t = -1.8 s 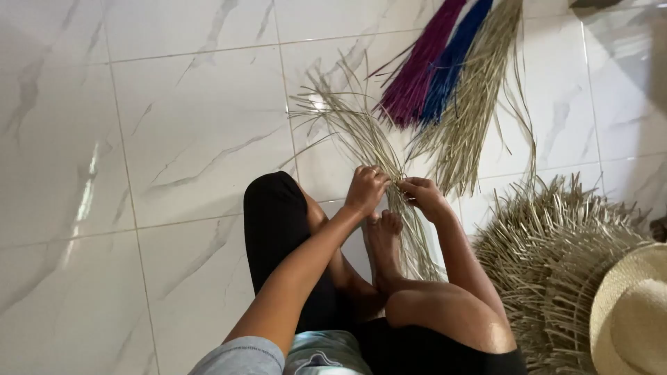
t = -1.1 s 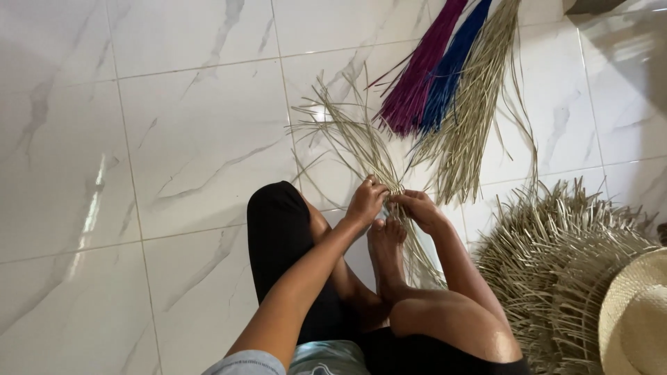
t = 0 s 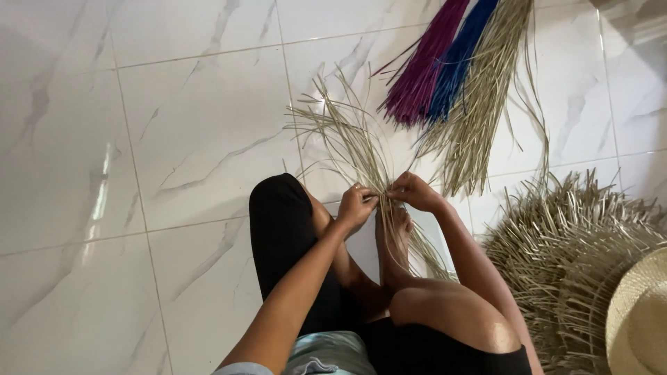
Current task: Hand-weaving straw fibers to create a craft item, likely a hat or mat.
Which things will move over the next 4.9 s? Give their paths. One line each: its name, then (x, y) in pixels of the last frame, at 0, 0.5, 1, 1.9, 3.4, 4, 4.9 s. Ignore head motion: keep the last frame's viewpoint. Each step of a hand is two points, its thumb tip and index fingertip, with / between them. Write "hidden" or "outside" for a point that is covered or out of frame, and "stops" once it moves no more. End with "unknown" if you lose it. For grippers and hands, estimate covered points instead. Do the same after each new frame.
single natural straw strand: hidden hidden hidden (419, 149) (390, 182) (463, 165) (385, 190)
left hand: (376, 200)/(376, 198) (378, 201)/(375, 201) (380, 150)/(359, 152) (369, 139)/(349, 110) (373, 199)/(373, 199) (127, 141)/(121, 135) (368, 197)/(380, 188)
right hand: (388, 200)/(389, 194) (381, 201)/(388, 197) (396, 195)/(394, 183) (418, 153)/(423, 160) (417, 174)/(416, 170) (569, 187)/(559, 206) (390, 194)/(391, 193)

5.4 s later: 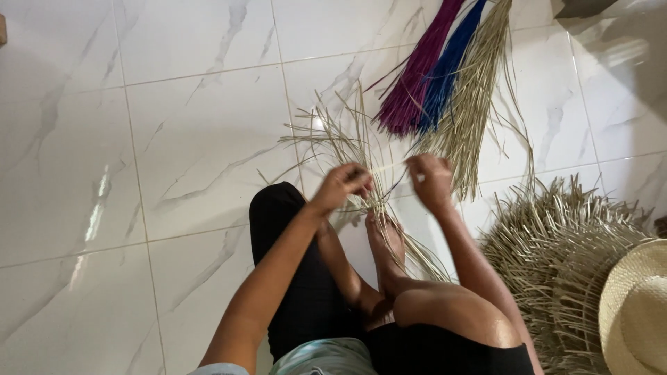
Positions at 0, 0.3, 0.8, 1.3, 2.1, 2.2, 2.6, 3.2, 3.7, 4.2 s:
single natural straw strand: (387, 167) (380, 144) (423, 84) (423, 88) (387, 167) (397, 172) (405, 194) hidden hidden hidden
left hand: (370, 176)/(371, 176) (257, 135)/(254, 124) (392, 176)/(390, 173) (389, 189)/(389, 186) (369, 155)/(371, 145) (402, 172)/(393, 167) (370, 201)/(369, 202) (370, 208)/(370, 207) stops
right hand: (411, 165)/(408, 163) (489, 166)/(487, 166) (425, 159)/(425, 157) (417, 158)/(419, 158) (417, 167)/(414, 169) (401, 171)/(399, 171) (439, 184)/(439, 189) (390, 204)/(395, 204) (384, 201)/(389, 199) (372, 200)/(373, 197)

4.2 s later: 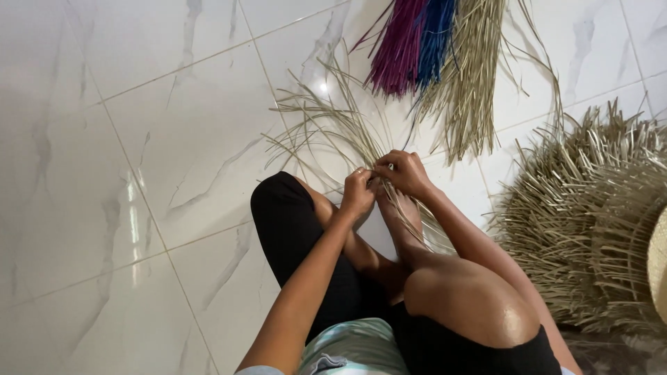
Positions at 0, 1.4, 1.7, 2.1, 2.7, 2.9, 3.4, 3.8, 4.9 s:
right hand: (376, 171)/(378, 168) (390, 198)/(389, 194) (387, 198)/(388, 198) (382, 182)/(378, 175) (376, 175)/(378, 171) (380, 177)/(381, 173) (388, 199)/(389, 198) (386, 195)/(389, 196) (381, 176)/(382, 172)

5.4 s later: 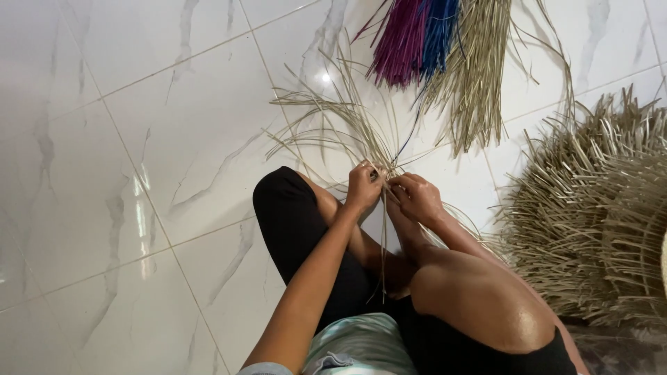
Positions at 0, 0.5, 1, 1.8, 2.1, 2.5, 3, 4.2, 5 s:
right hand: (394, 190)/(393, 187) (394, 184)/(394, 180) (392, 183)/(394, 180) (389, 184)/(390, 180) (390, 177)/(388, 176) (388, 166)/(389, 166) (395, 181)/(396, 178) (394, 189)/(395, 185) (388, 168)/(388, 166)

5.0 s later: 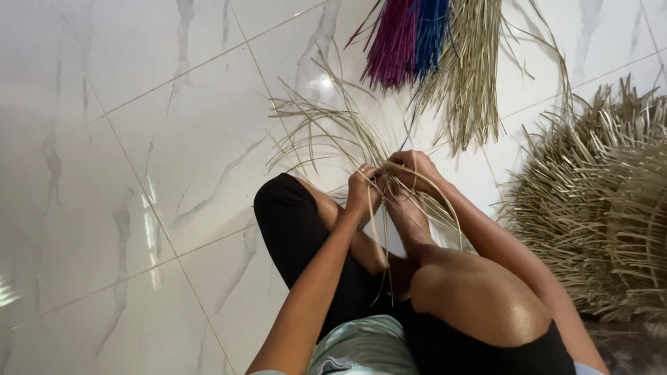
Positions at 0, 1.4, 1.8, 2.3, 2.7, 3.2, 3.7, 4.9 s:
left hand: (385, 177)/(384, 176) (389, 177)/(387, 179) (390, 177)/(387, 178) (393, 177)/(388, 178) (392, 175)/(388, 177) (390, 175)/(387, 176) (389, 176)/(390, 174) (362, 122)/(358, 131)
right hand: (388, 171)/(388, 169) (392, 168)/(392, 170) (388, 169)/(390, 166) (406, 194)/(409, 196) (395, 183)/(399, 184) (395, 187)/(396, 182) (404, 178)/(407, 175) (416, 230)/(419, 226)

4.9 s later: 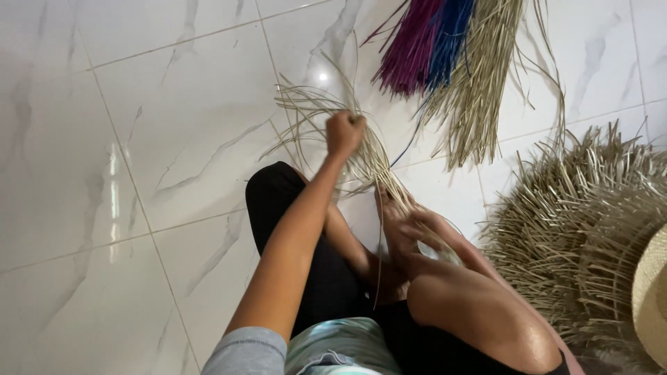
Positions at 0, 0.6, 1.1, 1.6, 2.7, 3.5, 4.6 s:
single natural straw strand: hidden hidden hidden hidden (416, 170) (380, 166) (389, 147)
left hand: (363, 120)/(357, 128) (376, 167)/(367, 170) (376, 172)/(372, 179) (362, 119)/(363, 125) (417, 162)/(414, 163) (370, 175)/(372, 175) (369, 157)/(375, 152)
right hand: (404, 232)/(407, 229) (390, 194)/(413, 184) (436, 228)/(441, 224) (484, 158)/(489, 152) (409, 178)/(412, 176) (395, 156)/(398, 156) (404, 136)/(395, 129)

